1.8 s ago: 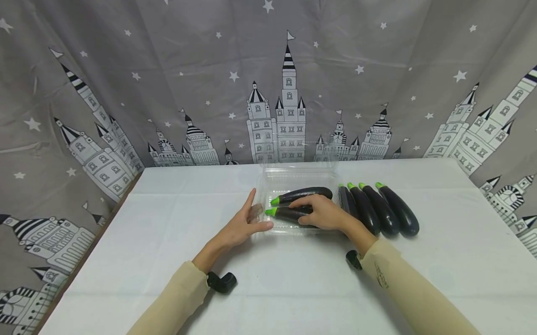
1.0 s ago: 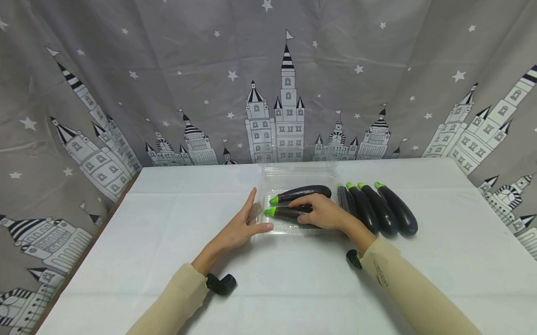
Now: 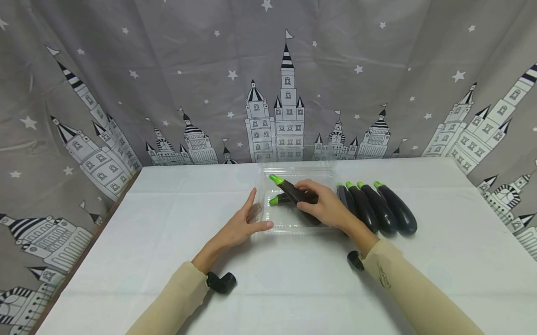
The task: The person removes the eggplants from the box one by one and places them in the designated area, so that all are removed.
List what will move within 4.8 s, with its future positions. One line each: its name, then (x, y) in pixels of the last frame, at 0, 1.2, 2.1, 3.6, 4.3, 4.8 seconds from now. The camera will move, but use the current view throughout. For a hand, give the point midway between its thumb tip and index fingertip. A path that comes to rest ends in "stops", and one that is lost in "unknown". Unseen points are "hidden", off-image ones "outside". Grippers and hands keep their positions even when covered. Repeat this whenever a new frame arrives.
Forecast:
dark purple eggplant with green stem: (298, 196) (304, 190) (330, 189) (419, 202) (413, 207) (413, 207)
right hand: (285, 196) (291, 187) (317, 181) (406, 194) (399, 199) (401, 200)

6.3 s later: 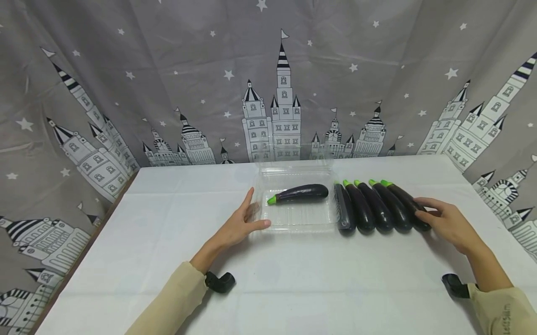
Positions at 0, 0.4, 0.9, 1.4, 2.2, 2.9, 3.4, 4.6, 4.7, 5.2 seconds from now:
right hand: (403, 205) (403, 205) (406, 200) (396, 187) (342, 184) (305, 192) (288, 190) (285, 200) (285, 200) (284, 191)

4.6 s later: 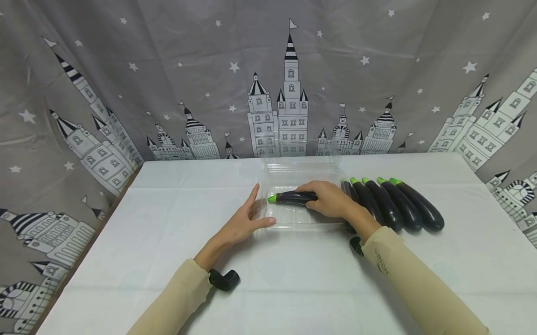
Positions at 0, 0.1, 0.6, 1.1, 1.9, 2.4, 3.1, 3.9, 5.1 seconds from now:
dark purple eggplant with green stem: (300, 197) (300, 197) (299, 188) (307, 177) (312, 176) (312, 176) (314, 174) (356, 181) (443, 193)
right hand: (291, 197) (291, 197) (290, 189) (293, 178) (297, 175) (297, 175) (298, 174) (342, 177) (432, 188)

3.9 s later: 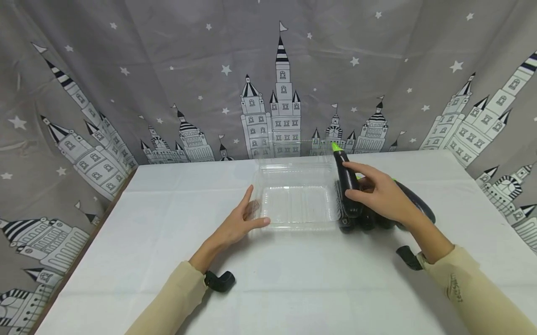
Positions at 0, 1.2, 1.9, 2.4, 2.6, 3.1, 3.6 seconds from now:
dark purple eggplant with green stem: (347, 180) (434, 190) (434, 196) (429, 201) stops
right hand: (333, 176) (422, 185) (422, 192) (419, 197) (419, 198) (426, 198) (429, 200)

